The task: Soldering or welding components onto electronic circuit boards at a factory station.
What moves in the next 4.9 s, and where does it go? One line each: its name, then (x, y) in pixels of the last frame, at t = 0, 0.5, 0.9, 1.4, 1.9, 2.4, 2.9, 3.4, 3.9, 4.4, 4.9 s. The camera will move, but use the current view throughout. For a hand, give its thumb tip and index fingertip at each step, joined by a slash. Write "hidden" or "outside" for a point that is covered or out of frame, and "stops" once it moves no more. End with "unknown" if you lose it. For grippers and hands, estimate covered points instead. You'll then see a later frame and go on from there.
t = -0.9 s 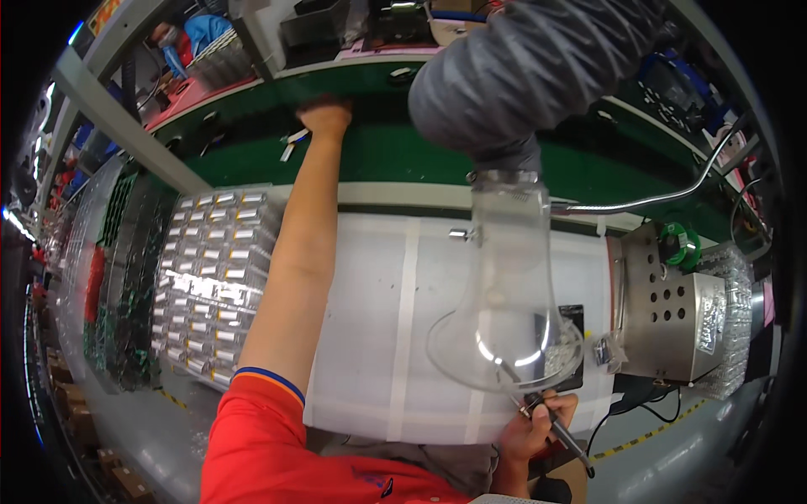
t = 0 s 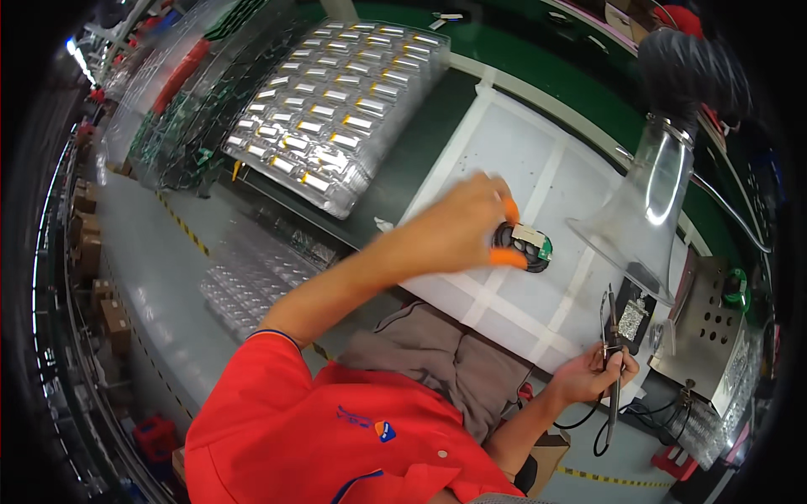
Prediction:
soldering iron: (614, 359) (611, 364) (596, 342) (574, 308) (571, 310) (583, 312) (578, 318) (578, 319) (577, 319) (592, 349) (598, 370)
black oval housing with green circuit board: (521, 247) (528, 248) (528, 248) (528, 248) (528, 248) (528, 248) (528, 248) (528, 248) (528, 248) (516, 228) outside
small silver battery with yellow tape: hidden hidden (440, 203) (468, 248) (492, 292) (489, 236) hidden hidden hidden (491, 212) (454, 22)
left hand: (503, 250)/(499, 215) (275, 73)/(260, 80) (476, 217)/(471, 205) (522, 306)/(518, 303) (523, 304)/(522, 298) (526, 261)/(525, 255) (526, 239)/(530, 234) (526, 239)/(530, 233) (526, 240)/(535, 235) (516, 206)/(512, 203) (500, 8)/(493, 2)
right hand: (625, 356)/(620, 359) (622, 354)/(619, 354) (588, 342)/(600, 334) (533, 311)/(576, 288) (533, 314)/(577, 292) (555, 308)/(586, 295) (572, 307)/(584, 312) (574, 308)/(585, 314) (570, 307)/(584, 311) (592, 335)/(599, 345) (603, 352)/(599, 358)

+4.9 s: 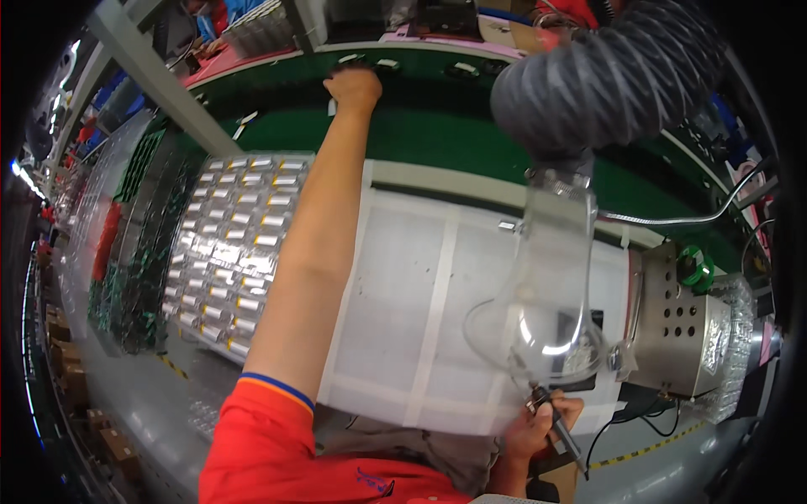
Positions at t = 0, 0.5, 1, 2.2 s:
soldering iron: (554, 420) (556, 420) (567, 410) (505, 399)
black oval housing with green circuit board: (343, 76) (341, 100) hidden hidden
small silver battery with yellow tape: (333, 107) (316, 107) hidden hidden
black oval housing with green circuit board: (387, 67) (390, 84) (437, 340) (434, 359)
left hand: (368, 81)/(361, 75) (406, 97)/(398, 87) (439, 352)/(426, 319) (435, 393)/(434, 387)
right hand: (551, 406)/(555, 405) (549, 403)/(558, 402) (570, 397)/(571, 395) (491, 406)/(506, 386)

